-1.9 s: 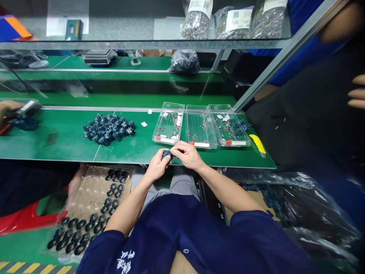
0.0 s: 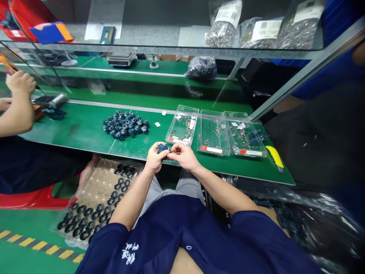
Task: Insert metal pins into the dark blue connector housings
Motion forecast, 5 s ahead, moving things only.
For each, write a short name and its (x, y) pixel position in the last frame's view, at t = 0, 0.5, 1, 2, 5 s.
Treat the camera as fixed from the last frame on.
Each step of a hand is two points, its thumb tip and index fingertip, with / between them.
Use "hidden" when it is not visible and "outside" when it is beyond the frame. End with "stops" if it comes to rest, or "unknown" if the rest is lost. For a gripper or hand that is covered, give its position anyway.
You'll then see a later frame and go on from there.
dark blue connector housing: (163, 148) (168, 151) (171, 152) (168, 152) hidden
left hand: (170, 150)/(164, 145) (175, 155)/(171, 149) (174, 153)/(171, 143) (172, 154)/(171, 144) (177, 172)/(177, 167)
right hand: (167, 156)/(172, 152) (172, 161)/(171, 161) (178, 152)/(178, 153) (172, 152)/(174, 155) unknown

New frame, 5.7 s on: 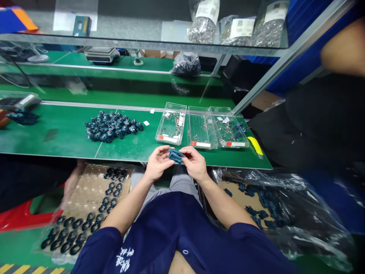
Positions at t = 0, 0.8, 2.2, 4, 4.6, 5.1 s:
dark blue connector housing: (176, 156) (170, 155) (156, 157) (178, 148) (168, 152) (164, 155)
left hand: (175, 162)/(170, 148) (176, 158)/(169, 151) (159, 160)/(161, 155) (183, 153)/(177, 143) (167, 153)/(170, 145) (167, 158)/(168, 148)
right hand: (180, 156)/(180, 153) (200, 135)/(198, 133) (161, 160)/(161, 160) (228, 134)/(229, 134) (178, 152)/(175, 154) (170, 152)/(167, 155)

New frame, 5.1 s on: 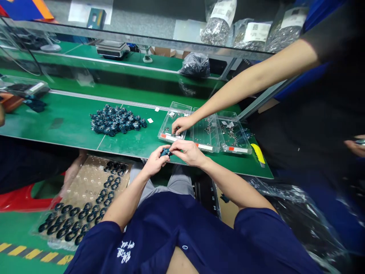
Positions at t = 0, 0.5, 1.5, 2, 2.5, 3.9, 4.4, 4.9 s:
dark blue connector housing: (165, 153) (165, 154) (153, 155) (149, 145) (155, 148) (167, 150) (160, 151) (94, 140)
small metal pin: hidden hidden hidden (166, 139) (166, 151) hidden hidden hidden
left hand: (168, 156)/(171, 147) (165, 158)/(169, 153) (155, 156)/(157, 151) (158, 148)/(153, 140) (167, 150)/(159, 142) (170, 154)/(170, 146) (163, 152)/(162, 149) (100, 138)/(97, 134)
right hand: (172, 151)/(169, 153) (171, 153)/(168, 155) (178, 134)/(176, 134) (167, 136)/(166, 136) (168, 152)/(168, 151) (175, 149)/(175, 151) (167, 149)/(166, 151) (148, 151)/(149, 145)

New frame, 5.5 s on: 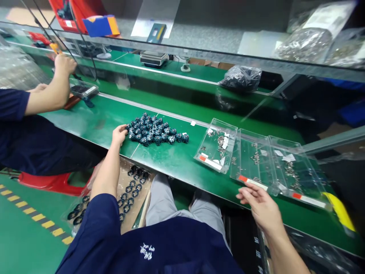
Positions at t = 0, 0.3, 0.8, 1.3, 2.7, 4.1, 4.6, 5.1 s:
dark blue connector housing: hidden hidden hidden hidden (215, 184) (211, 192) (224, 188) (226, 184)
left hand: (128, 131)/(126, 125) (124, 140)/(117, 132) (147, 189)/(145, 182) (165, 187)/(162, 184) (219, 191)/(215, 179) (211, 194)/(219, 185) (234, 197)/(227, 182) (236, 194)/(228, 180)

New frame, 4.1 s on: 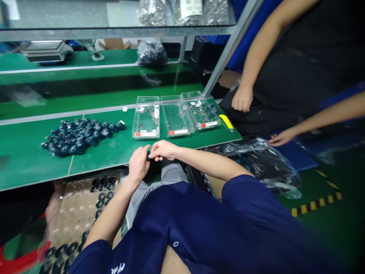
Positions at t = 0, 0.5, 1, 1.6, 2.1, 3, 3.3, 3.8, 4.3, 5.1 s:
dark blue connector housing: (148, 155) (155, 147) (156, 143) (149, 150) (148, 151) (147, 151) (147, 151) (147, 151) (144, 151) (132, 154)
left hand: (149, 156)/(151, 146) (163, 149)/(157, 141) (163, 145)/(158, 139) (151, 152)/(151, 142) (151, 153)/(151, 144) (154, 153)/(150, 143) (153, 152)/(149, 144) (152, 151)/(151, 145) (145, 153)/(147, 147) (134, 155)/(135, 149)
right hand: (148, 158)/(153, 155) (194, 117)/(192, 118) (202, 115)/(202, 116) (153, 147)/(153, 147) (150, 148)/(151, 149) (149, 148)/(151, 150) (148, 147)/(151, 148) (148, 147)/(150, 148) (146, 141)/(148, 142) (152, 125)/(150, 124)

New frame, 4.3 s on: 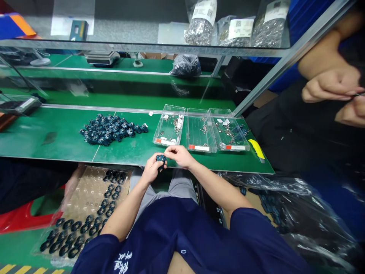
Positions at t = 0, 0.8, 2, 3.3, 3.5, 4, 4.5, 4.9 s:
dark blue connector housing: (161, 159) (149, 159) (143, 156) (149, 156) (140, 159) (133, 161) (131, 156) (113, 144)
left hand: (163, 161)/(165, 156) (151, 160)/(153, 154) (155, 155)/(146, 150) (153, 159)/(152, 151) (151, 160)/(151, 153) (138, 162)/(138, 153) (135, 160)/(136, 155) (118, 145)/(115, 141)
right hand: (166, 150)/(167, 151) (172, 133)/(171, 133) (155, 154)/(154, 150) (153, 153)/(154, 156) (150, 159)/(150, 161) (134, 160)/(136, 158) unknown

